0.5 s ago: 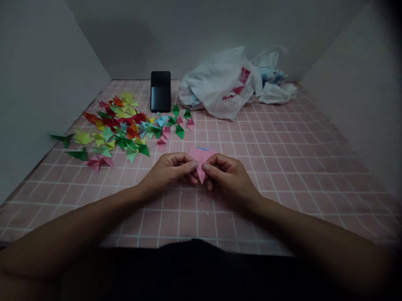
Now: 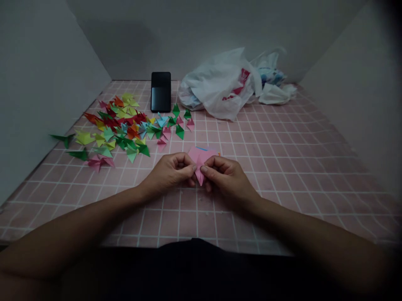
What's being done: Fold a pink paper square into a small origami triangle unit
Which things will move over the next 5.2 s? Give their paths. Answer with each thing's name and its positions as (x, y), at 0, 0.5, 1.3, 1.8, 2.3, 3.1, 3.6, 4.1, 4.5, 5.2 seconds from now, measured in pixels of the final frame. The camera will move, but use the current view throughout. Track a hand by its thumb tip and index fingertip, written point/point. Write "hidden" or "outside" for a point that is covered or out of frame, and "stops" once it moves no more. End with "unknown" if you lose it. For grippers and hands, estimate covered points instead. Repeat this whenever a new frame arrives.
right hand: (199, 168)/(205, 175) (197, 170)/(204, 176) (193, 178)/(202, 184) (196, 171)/(201, 178) (197, 171)/(204, 180) (191, 179)/(201, 184) (197, 171)/(204, 182) (193, 175)/(203, 185) stops

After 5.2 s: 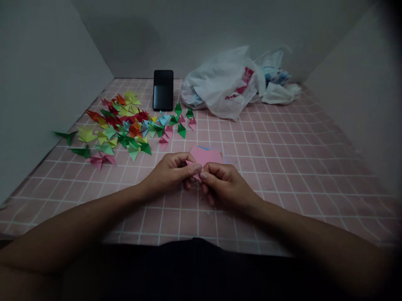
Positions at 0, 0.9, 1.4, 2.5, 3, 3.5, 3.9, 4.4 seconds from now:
folded pink origami paper: (196, 171) (197, 166) (200, 160) (199, 168) (200, 168) stops
left hand: (205, 168)/(196, 174) (200, 158)/(188, 173) (197, 155)/(199, 148) (203, 171)/(195, 163) (202, 171)/(196, 158) (202, 169)/(197, 159) (203, 171)/(196, 160) (203, 167)/(193, 159)
right hand: (195, 173)/(206, 185) (197, 171)/(205, 182) (204, 164)/(209, 173) (200, 169)/(208, 165) (202, 169)/(206, 162) (202, 169)/(207, 162) (202, 169)/(207, 164) (206, 166)/(199, 168)

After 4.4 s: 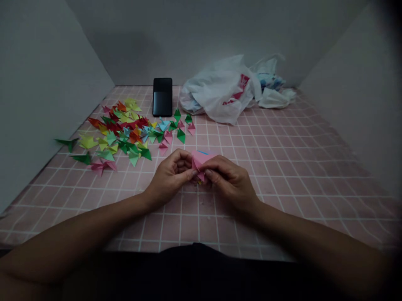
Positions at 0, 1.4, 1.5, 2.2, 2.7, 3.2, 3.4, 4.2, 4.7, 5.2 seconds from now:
folded pink origami paper: (199, 170) (202, 174) (203, 173) (200, 168) (197, 171) (200, 181) (199, 180) (201, 168) (202, 172) (203, 173)
left hand: (203, 172)/(193, 164) (203, 173)/(198, 179) (202, 173)/(197, 178) (202, 175)/(200, 175) (201, 182)/(194, 180) (200, 171)/(194, 177) (200, 165)/(194, 179) (202, 172)/(198, 174) (204, 174)/(201, 175) (205, 177)/(199, 177)
right hand: (206, 171)/(199, 173) (204, 170)/(208, 175) (203, 170)/(208, 176) (202, 172)/(204, 172) (200, 175)/(200, 176) (197, 177)/(204, 183) (197, 178)/(203, 183) (200, 175)/(206, 172) (205, 169)/(206, 173) (210, 167)/(213, 172)

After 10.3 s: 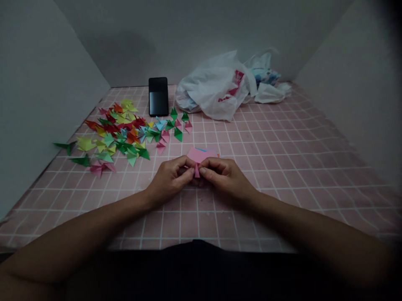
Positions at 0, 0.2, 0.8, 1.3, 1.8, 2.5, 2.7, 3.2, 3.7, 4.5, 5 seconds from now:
right hand: (199, 172)/(201, 178) (198, 172)/(199, 177) (198, 172)/(199, 177) (197, 172)/(200, 178) (198, 170)/(201, 173) (205, 168)/(203, 173) (204, 169)/(202, 172) (204, 170)/(206, 178) (205, 166)/(205, 169) (202, 171)/(201, 173) (201, 169)/(201, 172)

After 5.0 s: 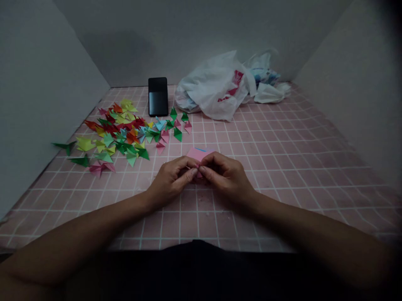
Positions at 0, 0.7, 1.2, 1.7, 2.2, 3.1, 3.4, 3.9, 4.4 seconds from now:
folded pink origami paper: (199, 171) (197, 172) (199, 169) (193, 164) (193, 162) (195, 163) (194, 163) (197, 164) (197, 167)
left hand: (198, 170)/(200, 174) (196, 169)/(197, 176) (197, 171)/(197, 171) (197, 171)/(192, 165) (195, 168)/(192, 155) (193, 169)/(194, 161) (191, 168)/(192, 164) (194, 168)/(192, 170) (196, 168)/(195, 168)
right hand: (201, 169)/(201, 172) (202, 170)/(201, 175) (199, 171)/(201, 172) (198, 171)/(201, 167) (199, 170)/(201, 166) (198, 169)/(199, 167) (197, 170)/(199, 168) (198, 170)/(199, 158) (201, 164)/(203, 167)

